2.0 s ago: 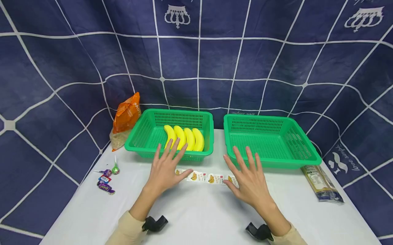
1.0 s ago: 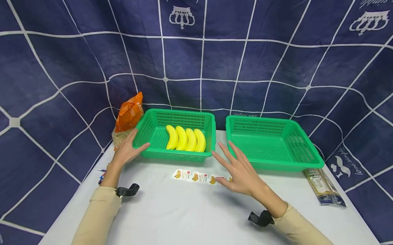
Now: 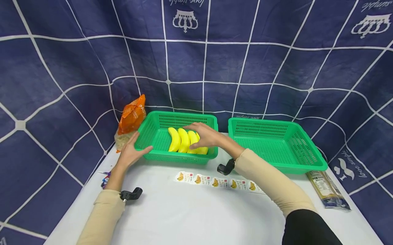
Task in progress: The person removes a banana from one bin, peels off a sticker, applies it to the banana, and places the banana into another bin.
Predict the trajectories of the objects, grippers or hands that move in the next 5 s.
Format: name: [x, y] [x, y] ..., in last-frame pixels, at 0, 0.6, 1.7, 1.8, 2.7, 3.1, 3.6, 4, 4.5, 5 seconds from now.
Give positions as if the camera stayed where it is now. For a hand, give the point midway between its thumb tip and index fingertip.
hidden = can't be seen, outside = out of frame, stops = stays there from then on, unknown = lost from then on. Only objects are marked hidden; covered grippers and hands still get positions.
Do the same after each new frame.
yellow banana: [176, 140] [176, 140] [176, 140] [176, 140] [174, 140] [173, 141] [173, 140] [179, 133] [187, 129] [199, 135]
right hand: [183, 139] [176, 130] [173, 134] [173, 135] [169, 137] [168, 140] [170, 138] [175, 130] [185, 126] [198, 131]

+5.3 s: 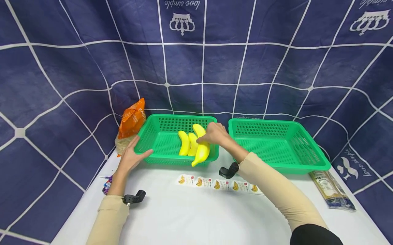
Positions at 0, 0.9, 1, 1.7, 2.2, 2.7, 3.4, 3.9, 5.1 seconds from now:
yellow banana: [203, 145] [217, 181] [219, 186] [225, 213] [224, 215] stops
right hand: [201, 141] [214, 174] [216, 179] [221, 211] [221, 213] [220, 213] [220, 214] [220, 214] [193, 188]

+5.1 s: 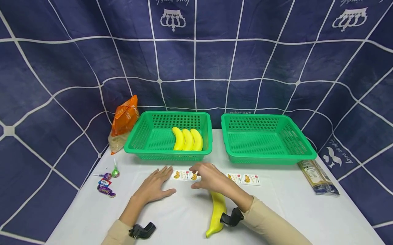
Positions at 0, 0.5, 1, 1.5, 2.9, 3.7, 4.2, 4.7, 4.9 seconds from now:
white sticker with banana picture: [181, 175] [181, 175] [181, 175] [179, 175] [179, 175] [180, 176] [182, 178] [192, 178] [198, 177]
right hand: [188, 182] [176, 178] [176, 177] [176, 178] [176, 174] [177, 175] [179, 176] [189, 175] [195, 173]

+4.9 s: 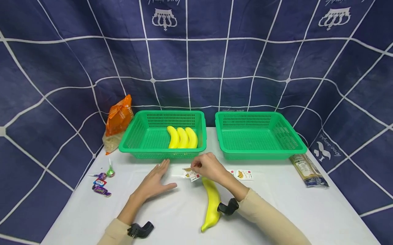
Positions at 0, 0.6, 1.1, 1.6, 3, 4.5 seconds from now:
white sticker with banana picture: [192, 174] [202, 173] [208, 176] [210, 181] [212, 194] [212, 195]
left hand: [169, 174] [201, 192] [206, 198] [206, 197] unknown
right hand: [189, 170] [201, 170] [208, 173] [211, 179] [214, 193] [214, 193]

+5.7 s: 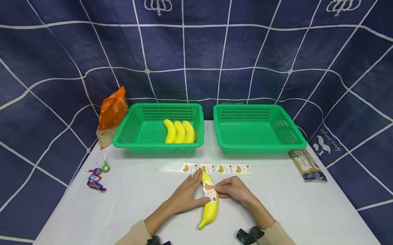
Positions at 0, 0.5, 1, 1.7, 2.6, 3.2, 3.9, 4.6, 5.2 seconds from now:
left hand: [204, 187] [204, 185] [203, 182] [204, 195] unknown
right hand: [212, 191] [211, 191] [211, 192] [211, 191] [206, 191] [206, 194] stops

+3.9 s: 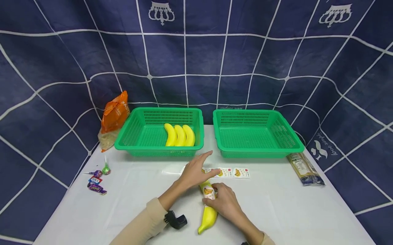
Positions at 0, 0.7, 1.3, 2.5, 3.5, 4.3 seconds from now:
yellow banana: [211, 202] [211, 203] [210, 202] [240, 199] [268, 150] [273, 128]
white sticker with banana picture: [209, 194] [211, 195] [212, 196] [238, 190] [263, 144] [270, 124]
left hand: [214, 162] [225, 138] [226, 137] unknown
right hand: [206, 197] [205, 197] [204, 198] [235, 193] [263, 146] [271, 126]

